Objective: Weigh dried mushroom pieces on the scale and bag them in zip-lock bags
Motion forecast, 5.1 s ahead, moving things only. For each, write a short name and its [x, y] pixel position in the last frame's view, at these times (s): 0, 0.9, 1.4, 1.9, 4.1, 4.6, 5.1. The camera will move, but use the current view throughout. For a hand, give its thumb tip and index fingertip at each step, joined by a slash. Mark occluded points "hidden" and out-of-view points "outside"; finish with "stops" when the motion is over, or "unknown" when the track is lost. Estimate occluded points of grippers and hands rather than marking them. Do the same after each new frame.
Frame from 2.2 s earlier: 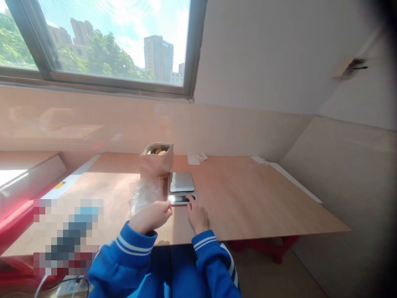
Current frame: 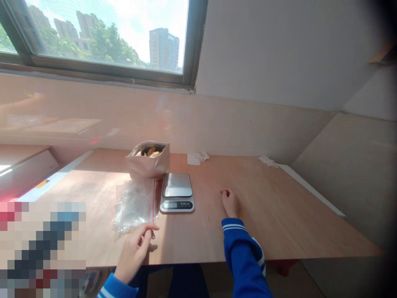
left hand: [151, 229]/[157, 230] [149, 138]/[145, 146] unknown

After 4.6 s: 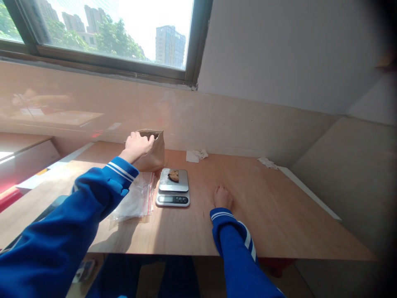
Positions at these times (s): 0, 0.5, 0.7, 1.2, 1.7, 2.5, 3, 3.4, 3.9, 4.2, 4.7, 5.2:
single brown dried mushroom piece: hidden hidden hidden hidden hidden hidden hidden hidden [152, 134] [153, 126] [190, 169] [189, 171]

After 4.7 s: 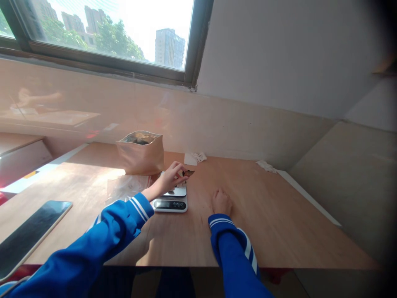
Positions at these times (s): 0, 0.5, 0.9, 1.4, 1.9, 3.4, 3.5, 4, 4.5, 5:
clear zip-lock bag with red seal: [127, 190] [127, 190] [127, 190] [127, 190] [127, 190] [122, 207] [119, 206] [121, 191] [108, 192] [93, 191]
single brown dried mushroom piece: [189, 173] [187, 175] [187, 179] [201, 207] [198, 203] stops
left hand: [187, 178]/[186, 174] [187, 179]/[186, 177] [187, 182]/[186, 180] [203, 212]/[201, 209] [198, 207]/[200, 199] [144, 192]/[142, 192] [144, 189]/[144, 190] [134, 180]/[138, 179] [122, 182]/[127, 185] [126, 184]/[133, 185]
right hand: [218, 192]/[218, 193] [218, 193]/[218, 193] [218, 192]/[218, 193] [219, 193]/[218, 195] [219, 193]/[218, 194] [219, 193]/[218, 195] [219, 193]/[218, 195] [219, 193]/[218, 195] [220, 196]/[217, 195] [177, 194]/[176, 187]

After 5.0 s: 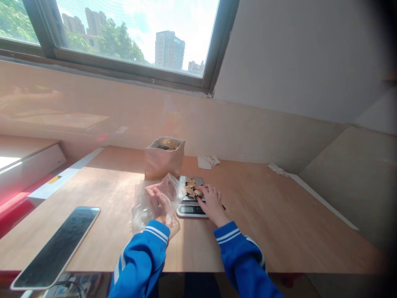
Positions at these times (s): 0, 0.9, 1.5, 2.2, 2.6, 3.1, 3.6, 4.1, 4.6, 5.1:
clear zip-lock bag with red seal: [164, 199] [167, 199] [168, 199] [168, 199] [166, 198] [170, 197] [184, 204] [193, 223] stops
bunch of dried mushroom pieces: [192, 190] [184, 192] [181, 192] [177, 197] [174, 196] [172, 191] [184, 206] [188, 222] [190, 227] [189, 226]
left hand: [154, 188]/[158, 188] [158, 190]/[161, 188] [157, 190]/[160, 187] [158, 190]/[160, 187] [156, 188]/[160, 185] [159, 187]/[163, 184] [156, 201]/[165, 190] [180, 198]/[180, 198] [171, 203]/[177, 206] [174, 208]/[175, 203]
right hand: [200, 197]/[197, 190] [193, 196]/[189, 190] [197, 196]/[193, 192] [193, 189]/[189, 182] [199, 181]/[197, 177] [174, 180]/[173, 185] [198, 201]/[194, 202] [215, 209]/[204, 208] [214, 211]/[208, 211] [221, 214]/[210, 213]

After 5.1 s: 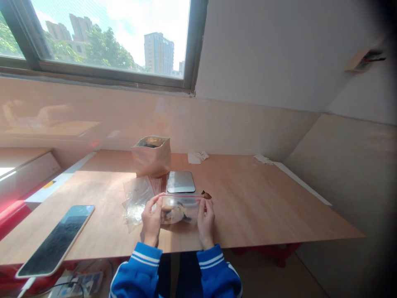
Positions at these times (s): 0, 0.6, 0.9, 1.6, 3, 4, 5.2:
left hand: [162, 200]/[164, 196] [163, 200]/[163, 199] [162, 199]/[162, 198] [162, 199]/[162, 199] [166, 201]/[166, 203] [171, 203]/[171, 201] [174, 207]/[172, 205]
right hand: [204, 201]/[196, 202] [203, 201]/[198, 202] [202, 201]/[196, 203] [202, 201]/[197, 202] [200, 202]/[199, 203] [196, 204]/[194, 202] [192, 205]/[191, 204]

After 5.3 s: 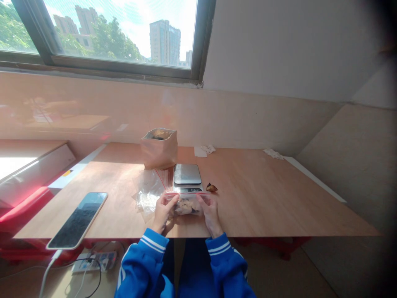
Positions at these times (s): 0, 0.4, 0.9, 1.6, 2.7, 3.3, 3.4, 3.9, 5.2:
clear zip-lock bag with red seal: [187, 204] [188, 205] [187, 206] [187, 207] [187, 209] [187, 208] [188, 207] [186, 208] [227, 173]
bunch of dried mushroom pieces: [185, 207] [186, 208] [187, 208] [187, 209] [187, 211] [187, 210] [188, 209] [186, 211] [226, 173]
left hand: [179, 197]/[178, 195] [180, 197]/[179, 195] [183, 198]/[182, 197] [186, 200]/[185, 198] [187, 201]/[187, 199] [186, 201]/[186, 200] [184, 199]/[185, 198] [165, 191]/[181, 198] [167, 191]/[177, 201]
right hand: [198, 196]/[197, 194] [198, 196]/[197, 194] [195, 198]/[194, 196] [192, 201]/[191, 200] [191, 200]/[189, 201] [192, 199]/[190, 201] [195, 198]/[191, 202] [211, 193]/[194, 203] [222, 177]/[220, 171]

